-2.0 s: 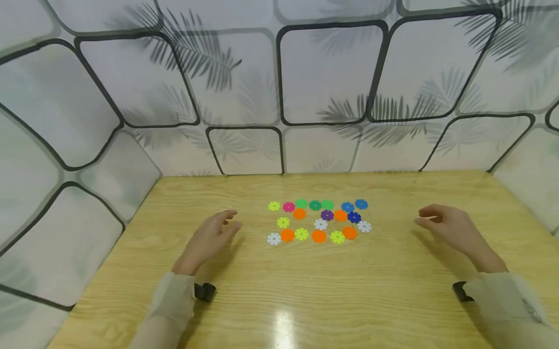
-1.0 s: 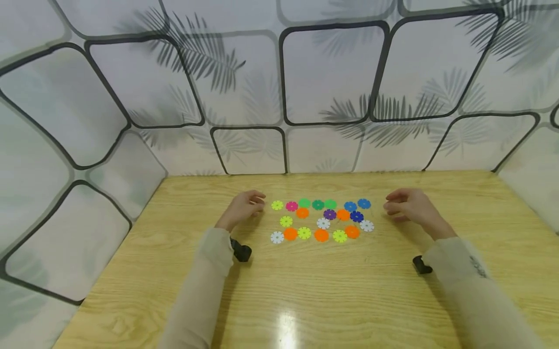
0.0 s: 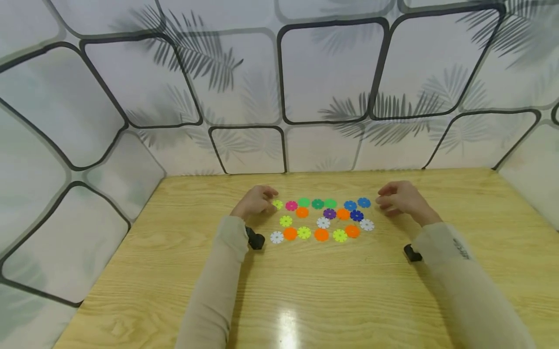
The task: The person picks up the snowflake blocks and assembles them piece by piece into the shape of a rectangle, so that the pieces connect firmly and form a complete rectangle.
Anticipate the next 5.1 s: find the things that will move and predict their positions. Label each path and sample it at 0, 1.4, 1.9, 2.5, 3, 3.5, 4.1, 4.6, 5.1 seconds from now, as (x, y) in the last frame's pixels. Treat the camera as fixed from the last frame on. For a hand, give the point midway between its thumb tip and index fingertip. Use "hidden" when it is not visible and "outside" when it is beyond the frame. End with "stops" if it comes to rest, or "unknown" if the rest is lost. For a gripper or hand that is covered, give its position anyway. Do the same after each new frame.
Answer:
yellow snowflake block: (278, 205) (278, 207) (279, 209) (283, 212) (289, 218) (297, 221) (310, 231) (321, 233) (323, 234)
light blue snowflake block: (364, 203) (364, 203) (364, 202) (370, 201) (373, 199) (370, 206) (360, 219) (351, 230) (345, 234)
left hand: (277, 202) (279, 204) (279, 206) (283, 210) (290, 214) (297, 218) (312, 227) (321, 229) (323, 230)
right hand: (377, 198) (370, 197) (365, 200) (367, 199) (370, 196) (369, 204) (360, 218) (354, 229) (348, 235)

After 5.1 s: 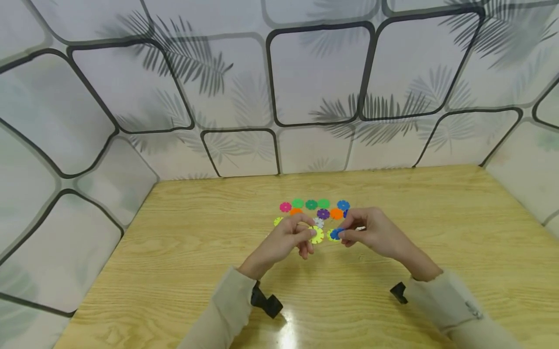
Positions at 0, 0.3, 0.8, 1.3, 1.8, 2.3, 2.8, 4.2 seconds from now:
yellow snowflake block: (316, 235) (320, 238) (321, 239) (321, 241) (322, 243) (322, 248) (316, 247) (308, 239)
light blue snowflake block: (337, 234) (335, 235) (336, 237) (334, 239) (331, 239) (330, 242) (326, 241) (320, 237)
left hand: (316, 230) (320, 233) (321, 234) (321, 235) (322, 237) (325, 240) (320, 239) (318, 241)
right hand: (340, 234) (338, 236) (337, 238) (335, 241) (333, 244) (331, 245) (343, 227) (364, 216)

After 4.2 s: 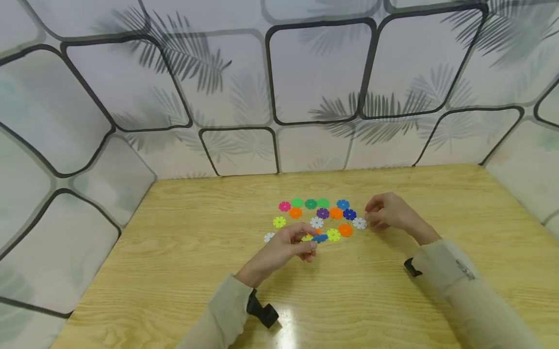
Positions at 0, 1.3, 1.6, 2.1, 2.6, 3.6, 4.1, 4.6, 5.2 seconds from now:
white snowflake block: (360, 223) (359, 223) (360, 223) (362, 226) (359, 224) (347, 232) (339, 235) (333, 237) (331, 238)
right hand: (364, 215) (357, 222) (359, 224) (359, 224) (356, 221) (344, 228) (337, 233) (331, 233) (328, 237)

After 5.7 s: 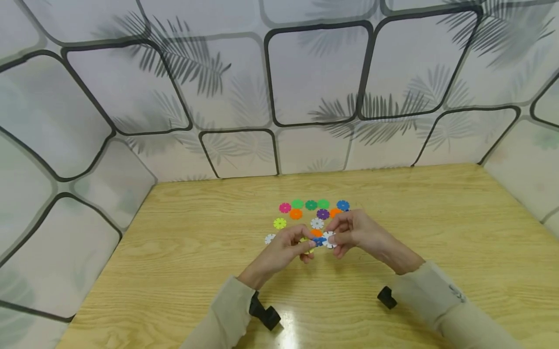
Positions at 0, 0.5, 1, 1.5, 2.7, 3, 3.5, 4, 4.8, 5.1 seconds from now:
yellow snowflake block: (307, 245) (306, 243) (301, 239) (300, 239) (298, 240) stops
right hand: (327, 238) (327, 236) (339, 220) (347, 213) (353, 207) (352, 210) (349, 214) (349, 217) (346, 211) (345, 213)

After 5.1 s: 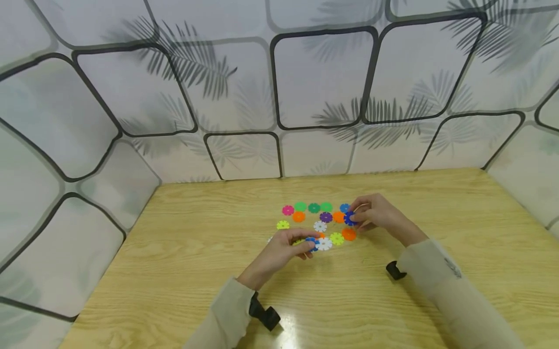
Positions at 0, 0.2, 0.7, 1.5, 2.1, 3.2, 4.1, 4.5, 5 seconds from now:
white snowflake block: (324, 243) (324, 243) (323, 241) (321, 240) (322, 241) (320, 237) stops
dark blue snowflake block: (351, 219) (350, 220) (344, 226) (338, 235) (335, 239) (330, 235) stops
left hand: (318, 240) (317, 240) (317, 239) (315, 237) (317, 238) (313, 235) (311, 231) stops
right hand: (348, 216) (346, 217) (342, 223) (339, 233) (335, 239) (331, 235) (343, 226) (350, 225) (349, 229)

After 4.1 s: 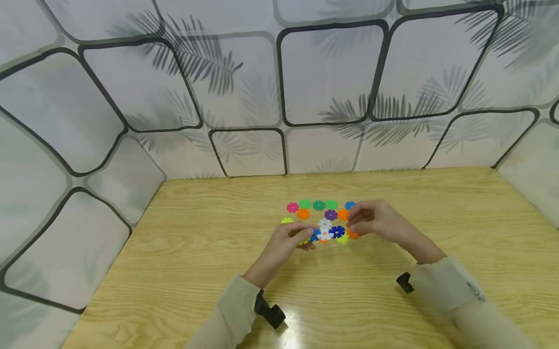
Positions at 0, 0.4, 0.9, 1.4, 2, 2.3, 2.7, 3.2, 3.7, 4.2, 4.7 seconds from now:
right hand: (348, 225) (355, 224) (354, 228) (352, 234) (357, 233) (355, 227) (352, 226) (348, 227) (346, 228) (345, 229) (343, 232)

